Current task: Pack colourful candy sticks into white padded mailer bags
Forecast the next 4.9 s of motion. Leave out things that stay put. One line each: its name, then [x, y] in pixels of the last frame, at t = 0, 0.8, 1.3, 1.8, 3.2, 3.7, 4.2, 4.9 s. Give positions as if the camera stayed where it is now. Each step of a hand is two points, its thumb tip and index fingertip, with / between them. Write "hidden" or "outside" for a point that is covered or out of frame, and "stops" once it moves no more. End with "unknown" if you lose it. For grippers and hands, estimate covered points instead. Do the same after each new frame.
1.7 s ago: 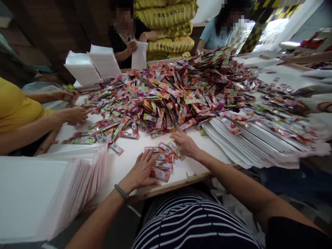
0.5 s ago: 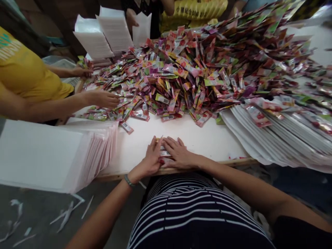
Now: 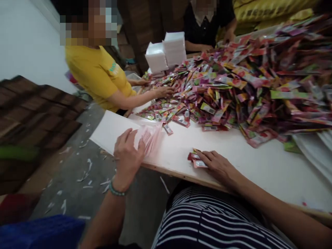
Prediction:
bunch of colourful candy sticks: [198, 159] [237, 136] [217, 146] hidden hidden [195, 133] hidden hidden
white padded mailer bag: [115, 134] [177, 136] [194, 135] [180, 138] [190, 135] [202, 127] [193, 162] [186, 158]
left hand: [142, 141]/[140, 131] [197, 149]/[200, 150] [214, 146]/[213, 146] [211, 141]/[209, 144] [183, 121]/[181, 118] [188, 115]/[190, 112] [183, 143]/[191, 142] [229, 150]/[232, 138]
right hand: [207, 164]/[194, 151] [231, 144]/[232, 133] [223, 155]/[213, 148] [210, 160]/[203, 154] [211, 125]/[203, 128] [207, 133]/[208, 144] [248, 120]/[251, 117] [241, 147]/[236, 143]

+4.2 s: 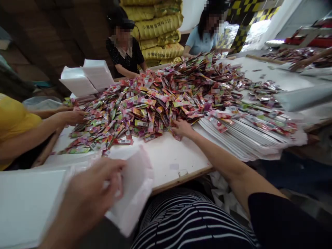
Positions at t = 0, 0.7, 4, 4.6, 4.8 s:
white padded mailer bag: [130, 190] [133, 180] stops
bunch of colourful candy sticks: hidden [175, 146] [182, 162] [180, 165] [180, 165]
left hand: [116, 175]/[124, 170] [169, 156]/[168, 145] [173, 166]/[179, 161] [157, 151]/[165, 145] [146, 145]/[151, 144]
right hand: [172, 128]/[174, 126] [176, 149]/[173, 148] [187, 126]/[185, 127] [180, 125]/[178, 125] [178, 133]/[175, 132]

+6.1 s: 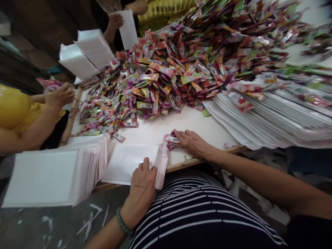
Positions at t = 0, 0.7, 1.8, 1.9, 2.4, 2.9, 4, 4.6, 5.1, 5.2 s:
white padded mailer bag: [135, 165] [114, 182] hidden hidden [66, 175] [49, 139] [97, 141] [122, 138] [146, 176] [157, 188]
bunch of colourful candy sticks: [173, 140] [158, 151] hidden hidden [134, 136] [135, 123] hidden hidden hidden hidden
left hand: [149, 176]/[154, 176] [147, 168]/[145, 145] [172, 187]/[176, 150] unknown
right hand: [182, 142]/[173, 133] [168, 156]/[154, 146] [173, 178]/[165, 172] [168, 183]/[156, 178] [142, 156]/[147, 133] [138, 145]/[136, 126] [160, 131]/[161, 128] [164, 127]/[166, 122] [175, 124]/[176, 124] [181, 121]/[180, 121]

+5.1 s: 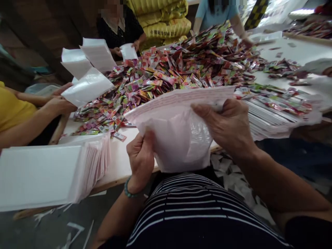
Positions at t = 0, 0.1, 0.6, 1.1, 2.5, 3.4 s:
white padded mailer bag: [182, 131] [183, 146] [184, 150] [189, 152] [183, 147] [177, 153]
left hand: [152, 131]/[156, 134] [156, 131]/[160, 137] [167, 127]/[165, 131] [174, 125]/[175, 126] [170, 122]/[169, 123] [157, 136]/[160, 137]
right hand: [191, 107]/[188, 111] [189, 111]/[187, 114] [185, 117]/[187, 124] [173, 117]/[168, 119] [241, 118]/[240, 126] [178, 130]/[178, 130]

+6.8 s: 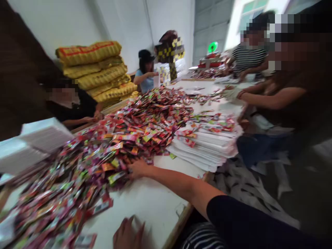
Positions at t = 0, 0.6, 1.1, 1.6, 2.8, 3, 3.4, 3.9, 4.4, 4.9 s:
bunch of colourful candy sticks: hidden [144, 183] [151, 211] [151, 228] [148, 237] [145, 237] [152, 243] [154, 242] [166, 234] [168, 233]
left hand: [138, 229]/[137, 220] [139, 199]/[132, 190] outside/[138, 237] [128, 237]/[138, 220] [130, 237]/[129, 237] outside outside/[140, 246] [155, 243]/[142, 219] outside/[161, 226] [165, 244]/[164, 227]
right hand: [130, 176]/[128, 168] [156, 177]/[151, 174] [162, 206]/[157, 203] [163, 187]/[163, 176] [158, 226]/[159, 219] [161, 211]/[159, 211] [144, 213]/[139, 215] [152, 239]/[146, 237] [167, 185]/[166, 182] [176, 170]/[173, 165]

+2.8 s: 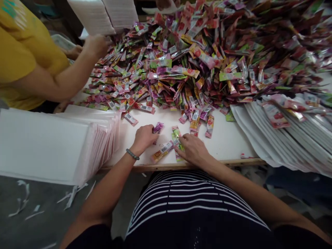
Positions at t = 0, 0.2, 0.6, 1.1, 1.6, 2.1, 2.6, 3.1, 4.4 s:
bunch of colourful candy sticks: [167, 144] [165, 142] [168, 149] [171, 149] [181, 153] [183, 153] [184, 153] [185, 152] [172, 152]
white padded mailer bag: [40, 146] [40, 146] [40, 146] [40, 146] [40, 146] [40, 146] [40, 146] [40, 146] [39, 153]
left hand: [155, 134]/[153, 134] [151, 139]/[151, 140] [158, 147]/[159, 143] [172, 151]/[170, 132] [178, 161]/[180, 146] [179, 156]/[181, 148] [181, 158]/[182, 148] [182, 159]/[184, 148] [94, 157]/[87, 147]
right hand: [178, 144]/[180, 142] [185, 139]/[182, 138] [171, 130]/[166, 129] [171, 147]/[166, 143] [201, 128]/[200, 125] [221, 123]/[219, 118] [210, 104]/[208, 102] unknown

